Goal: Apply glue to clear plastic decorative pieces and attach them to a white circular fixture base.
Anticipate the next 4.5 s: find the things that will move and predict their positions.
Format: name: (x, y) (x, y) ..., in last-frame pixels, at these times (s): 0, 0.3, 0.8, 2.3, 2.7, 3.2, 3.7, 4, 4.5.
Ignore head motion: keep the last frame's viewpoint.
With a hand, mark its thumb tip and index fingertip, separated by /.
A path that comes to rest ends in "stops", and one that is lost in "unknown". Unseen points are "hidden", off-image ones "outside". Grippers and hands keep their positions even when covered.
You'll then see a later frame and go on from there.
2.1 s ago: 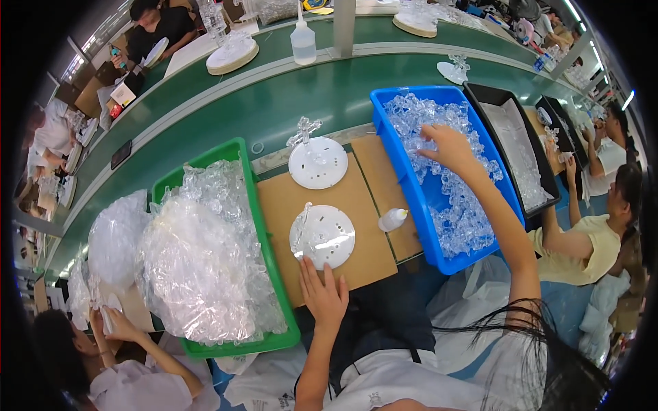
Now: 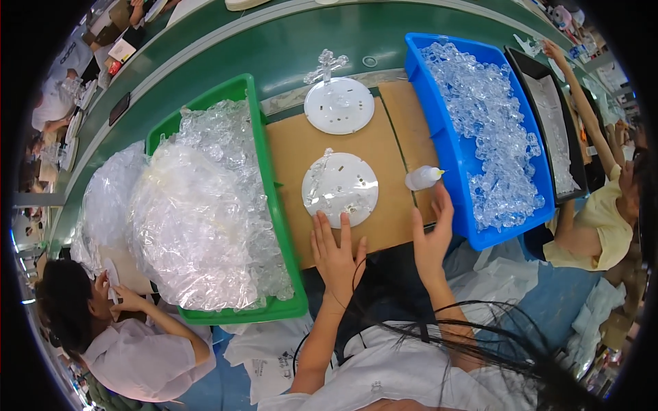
small glue bottle with yellow nozzle: (423, 178) (416, 200) (403, 237) (417, 236) (417, 241) (414, 240) (405, 243) (404, 246) (408, 249)
white round base with clear cross: (340, 190) (340, 190) (351, 184) (373, 179) stops
left hand: (362, 238)/(345, 212) (371, 235)/(352, 208) (376, 235)/(361, 208) (398, 241)/(382, 214) (399, 243)/(382, 217) (397, 244)/(381, 219) (359, 234)/(351, 209) (363, 235)/(353, 209) (373, 243)/(360, 217)
right hand: (415, 207)/(441, 187) (407, 212)/(426, 190) (401, 255)/(410, 223) (415, 256)/(421, 222) (415, 259)/(421, 227) (411, 260)/(418, 224) (403, 263)/(408, 226) (404, 264)/(408, 229) (409, 270)/(411, 235)

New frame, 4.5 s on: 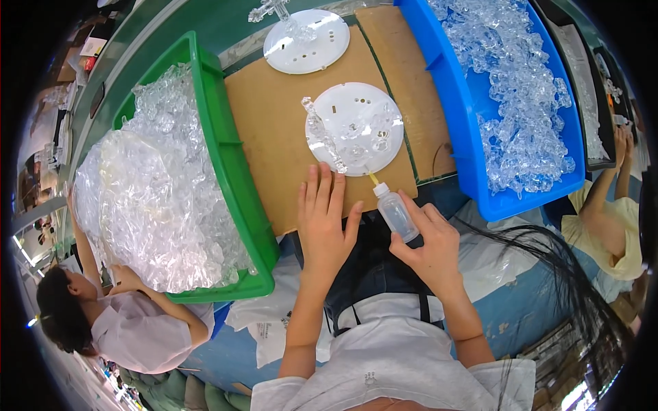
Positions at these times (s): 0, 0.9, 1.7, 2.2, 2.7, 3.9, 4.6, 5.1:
small glue bottle with yellow nozzle: (396, 214) (398, 213) (427, 122) stops
white round base with clear cross: (356, 129) (355, 128) (359, 127) (291, 108) outside outside stops
white round base with clear cross: (306, 41) (306, 41) (306, 41) (306, 41) (306, 41) (306, 41) (334, 147) (340, 144)
clear plastic decorative piece: hidden hidden hidden hidden hidden (160, 56) (362, 157) (331, 156)
left hand: (357, 203)/(339, 173) (361, 205)/(342, 172) (334, 197)/(314, 169) (337, 199)/(319, 173) (338, 197)/(321, 171) (340, 189)/(317, 161) (355, 211)/(339, 185) (361, 212)/(345, 185)
right hand: (401, 236)/(403, 194) (406, 234)/(407, 196) (425, 189)/(442, 154) (338, 35)/(317, 35) outside (159, 64)/(161, 53) (357, 165)/(359, 145) (327, 169)/(338, 148)

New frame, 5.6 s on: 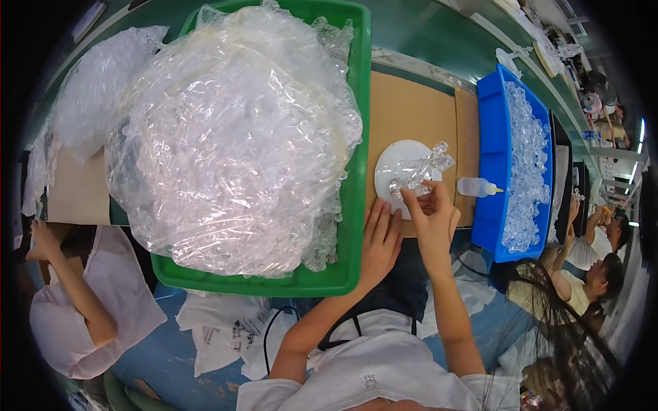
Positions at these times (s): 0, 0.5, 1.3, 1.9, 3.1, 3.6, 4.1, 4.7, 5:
white round base with clear cross: outside outside outside outside outside (421, 82) (405, 83) stops
clear plastic decorative piece: (411, 186) (411, 184) (428, 189) (432, 187) hidden hidden hidden hidden hidden
small clear plastic ornament: hidden hidden hidden hidden hidden hidden (509, 148) (429, 222) (425, 225)
left hand: (399, 238)/(397, 212) (401, 237)/(399, 212) (400, 236)/(405, 215) (402, 230)/(410, 217) (403, 248)/(394, 219) (391, 245)/(383, 216) (387, 238)/(384, 211) (389, 238)/(394, 208) (389, 241)/(396, 212)
right hand: (403, 193)/(418, 184) (402, 189)/(416, 185) (425, 193)/(424, 194) (416, 195)/(425, 190) outside (406, 54)/(400, 53) (509, 155)/(510, 141) (425, 231)/(426, 222) (413, 226)/(428, 205)

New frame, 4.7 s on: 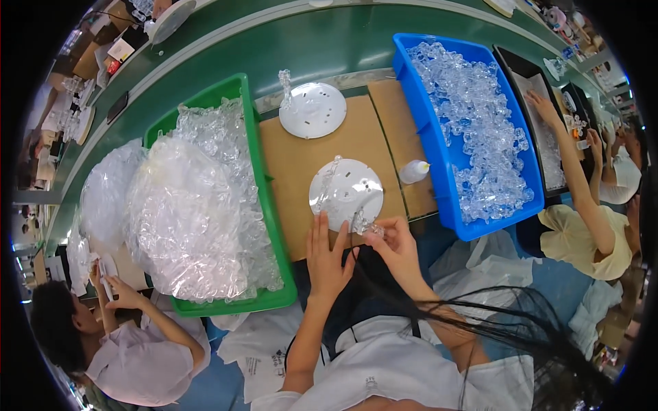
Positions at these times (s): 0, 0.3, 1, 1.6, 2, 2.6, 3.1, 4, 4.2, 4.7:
small glue bottle with yellow nozzle: (413, 172) (413, 172) (413, 172) (413, 172) (413, 172) (397, 234) stops
white round base with clear cross: (347, 194) (347, 194) (347, 194) (347, 194) (347, 194) (350, 187) (350, 188) (356, 184) (364, 180) (365, 179)
small clear plastic ornament: (367, 226) (366, 229) (370, 208) (365, 208) (367, 194) stops
left hand: (356, 248)/(346, 221) (358, 251)/(352, 224) (369, 250)/(356, 225) (366, 250)/(354, 224) (365, 249)/(357, 222) (366, 238)/(356, 211) (363, 239)/(354, 213) (366, 242)/(349, 214) (378, 243)/(355, 215) (382, 242)/(359, 217)
right hand: (373, 234)/(377, 225) (366, 233)/(370, 209) (371, 207)/(380, 202) (365, 208)/(378, 207) (401, 194)/(423, 177) (388, 247)/(398, 221) (384, 248)/(391, 224) (388, 252)/(395, 227) stops

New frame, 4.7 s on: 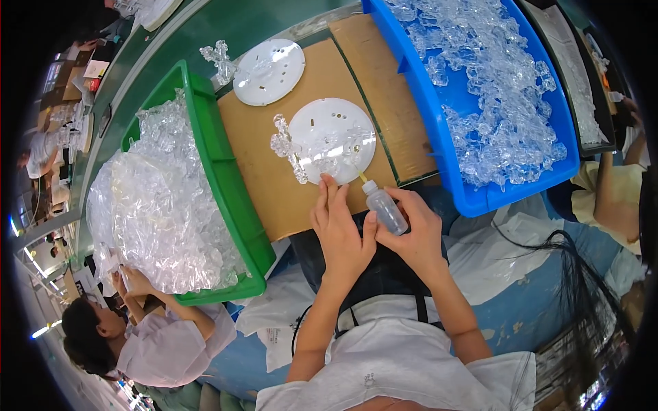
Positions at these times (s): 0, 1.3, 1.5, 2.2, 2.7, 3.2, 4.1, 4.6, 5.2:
small glue bottle with yellow nozzle: (385, 209) (365, 221) (361, 220) (374, 212) (377, 209) (368, 207) (403, 117) (392, 120) (392, 120)
white round base with clear cross: (332, 141) (333, 142) (333, 141) (333, 139) (327, 135) (330, 136) (329, 135) (309, 143) outside
left hand: (373, 212)/(342, 183) (332, 209)/(310, 178) unknown
right hand: (379, 222)/(389, 193) (368, 233)/(373, 201) (365, 233)/(369, 201) (376, 225)/(382, 195) (378, 219)/(384, 192) (371, 220)/(377, 193) (390, 132)/(418, 105) (314, 157)/(307, 124) outside

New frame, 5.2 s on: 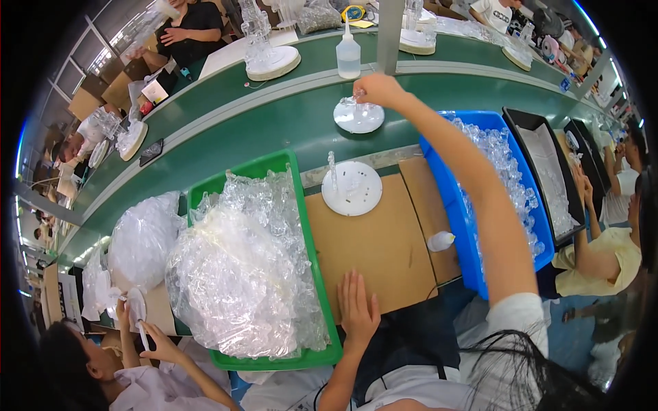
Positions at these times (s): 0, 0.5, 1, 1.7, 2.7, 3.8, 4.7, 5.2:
white round base with clear cross: (359, 114) (393, 126) (393, 126) (393, 126) (393, 126) (393, 126) hidden hidden
white round base with clear cross: (352, 188) (353, 195) (366, 236) (365, 247) (359, 254) (358, 254) (349, 256) (351, 254)
clear plastic decorative piece: hidden hidden (275, 204) (408, 261) (384, 256) stops
left hand: (373, 295)/(358, 276) (371, 294)/(356, 274) (382, 284)/(372, 261) (384, 286)/(373, 264) (390, 293)/(382, 272) (393, 290)/(383, 269) (398, 289)/(386, 268) (398, 288)/(388, 269)
right hand: (361, 103)/(355, 93) (343, 183)/(333, 188) (292, 212)/(281, 209) (400, 270)/(401, 251) (382, 263)/(382, 250) (387, 261)/(385, 248) (392, 260)/(392, 243) (387, 261)/(383, 250)

